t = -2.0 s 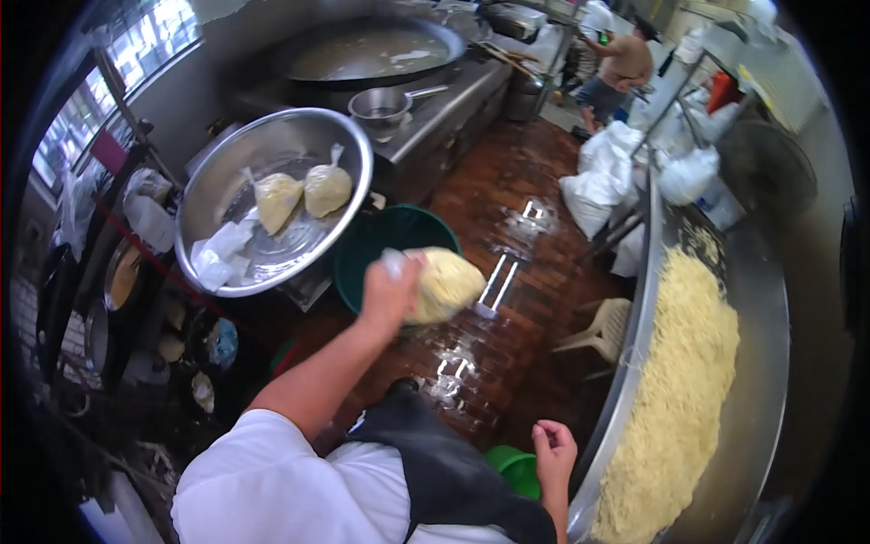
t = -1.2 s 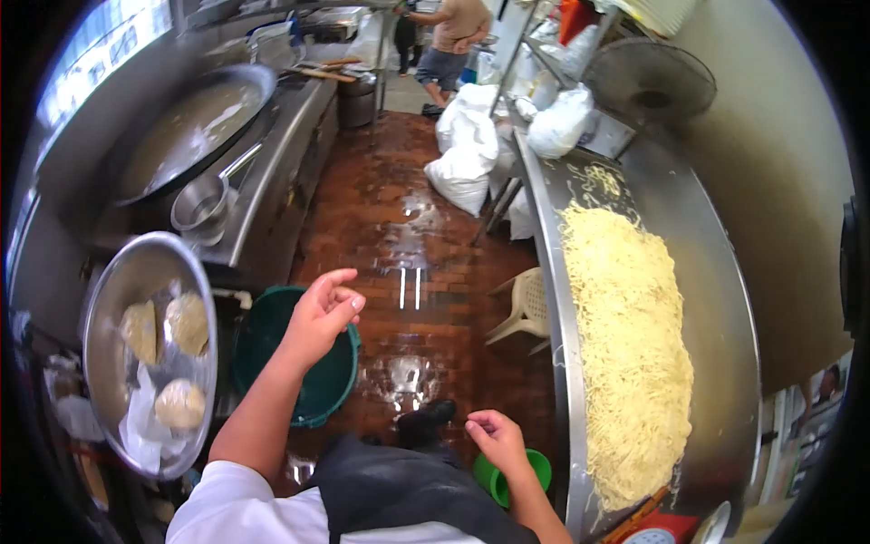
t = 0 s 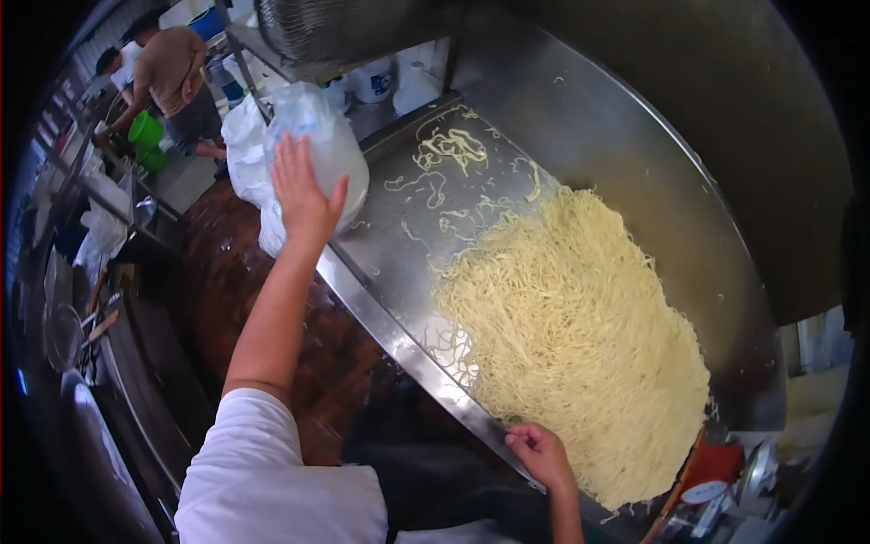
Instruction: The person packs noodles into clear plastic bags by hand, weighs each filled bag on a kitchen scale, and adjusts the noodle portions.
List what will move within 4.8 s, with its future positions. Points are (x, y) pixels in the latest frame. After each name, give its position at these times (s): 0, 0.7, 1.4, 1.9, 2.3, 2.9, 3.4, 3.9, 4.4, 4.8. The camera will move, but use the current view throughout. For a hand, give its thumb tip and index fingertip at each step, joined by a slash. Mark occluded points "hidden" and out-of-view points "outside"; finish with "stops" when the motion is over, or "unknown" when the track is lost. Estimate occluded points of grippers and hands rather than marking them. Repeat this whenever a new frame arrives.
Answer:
clear plastic bag: hidden (460, 327) (538, 406) (418, 380) (365, 397) (403, 402) (411, 411) (407, 408) (398, 417) (387, 415)
left hand: (342, 181)/(308, 139) (411, 198)/(428, 208) (514, 372)/(517, 350) (401, 328)/(397, 312) (364, 349)/(354, 344) (418, 353)/(414, 348) (429, 357)/(427, 357) (427, 346)/(422, 342) (414, 357)/(410, 352) (408, 358)/(405, 354)
right hand: (509, 441)/(512, 436) (521, 390)/(549, 354) (580, 380)/(582, 364) (515, 327)/(544, 273) (517, 257)/(529, 234) unknown

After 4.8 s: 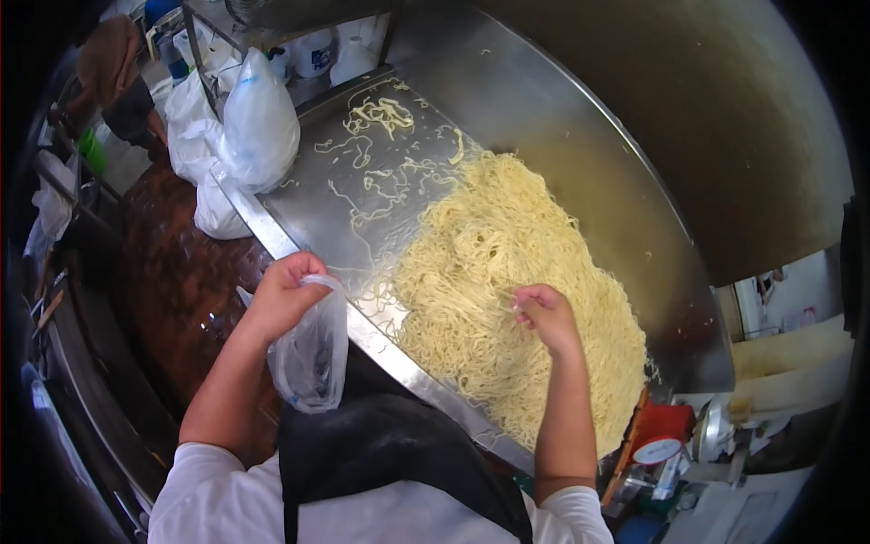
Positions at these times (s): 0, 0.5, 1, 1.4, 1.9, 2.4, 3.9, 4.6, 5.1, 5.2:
clear plastic bag: (310, 348) (329, 341) (319, 335) (314, 346) (355, 333) (334, 330) (343, 304) (382, 264) (349, 290) (349, 288)
left hand: (328, 289)/(325, 284) (356, 285)/(354, 281) (346, 279)/(344, 276) (326, 290)/(329, 282) (374, 278)/(377, 273) (364, 283)/(364, 279) (382, 239)/(398, 229) (425, 204)/(438, 206) (407, 240)/(411, 231) (405, 233)/(406, 232)
right hand: (520, 299)/(518, 296) (488, 293)/(492, 306) (683, 333)/(675, 354) (465, 144)/(483, 142) (493, 273)/(492, 269) (501, 274)/(502, 270) (387, 208)/(397, 221) (440, 242)/(439, 235) (422, 229)/(422, 215) (432, 235)/(431, 218)

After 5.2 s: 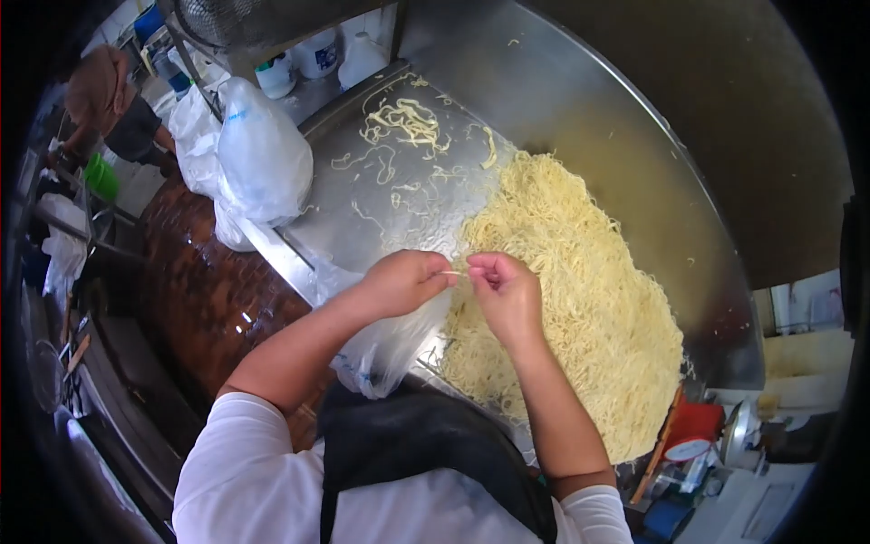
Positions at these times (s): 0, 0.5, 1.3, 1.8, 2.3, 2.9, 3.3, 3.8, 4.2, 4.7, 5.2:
clear plastic bag: (389, 340) (383, 223) (409, 326) (427, 295) (546, 205) (676, 224) (695, 328) (518, 361) (417, 340) (477, 407) (538, 446)
handful of yellow noodles: hidden (526, 345) (703, 345) (783, 300) (549, 367) (723, 424) (695, 351) (529, 386) (468, 344) (529, 315) (543, 234)
left hand: (445, 276)/(445, 272) (421, 142)/(409, 133) (402, 207)/(404, 197) (408, 201)/(411, 203) (493, 97)/(507, 116) (647, 181)/(651, 184) (643, 412)/(676, 410) (592, 261)/(601, 246) (360, 256)/(403, 221) (522, 330)/(522, 271) (657, 301)/(656, 195)
right hand: (475, 278)/(473, 260) (555, 371)/(591, 330) (765, 319)/(771, 290) unknown

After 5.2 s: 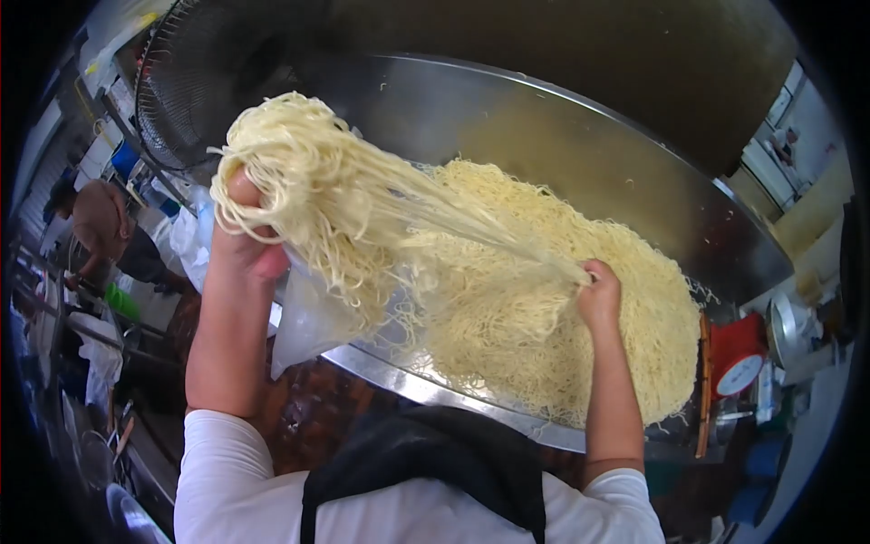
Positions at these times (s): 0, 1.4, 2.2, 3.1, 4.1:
clear plastic bag: (319, 310) (372, 320) (348, 307) (339, 312) (339, 312)
handful of yellow noodles: (310, 190) hidden (354, 303) (337, 310) (339, 310)
left hand: (251, 170)/(294, 134) (359, 272)/(366, 258) (366, 328)/(373, 307) (307, 303)/(312, 291) (311, 304)/(321, 291)
right hand: (576, 285)/(575, 274) (364, 317)/(356, 306) (381, 328)/(386, 315) (383, 333)/(390, 296) (388, 330)/(393, 330)

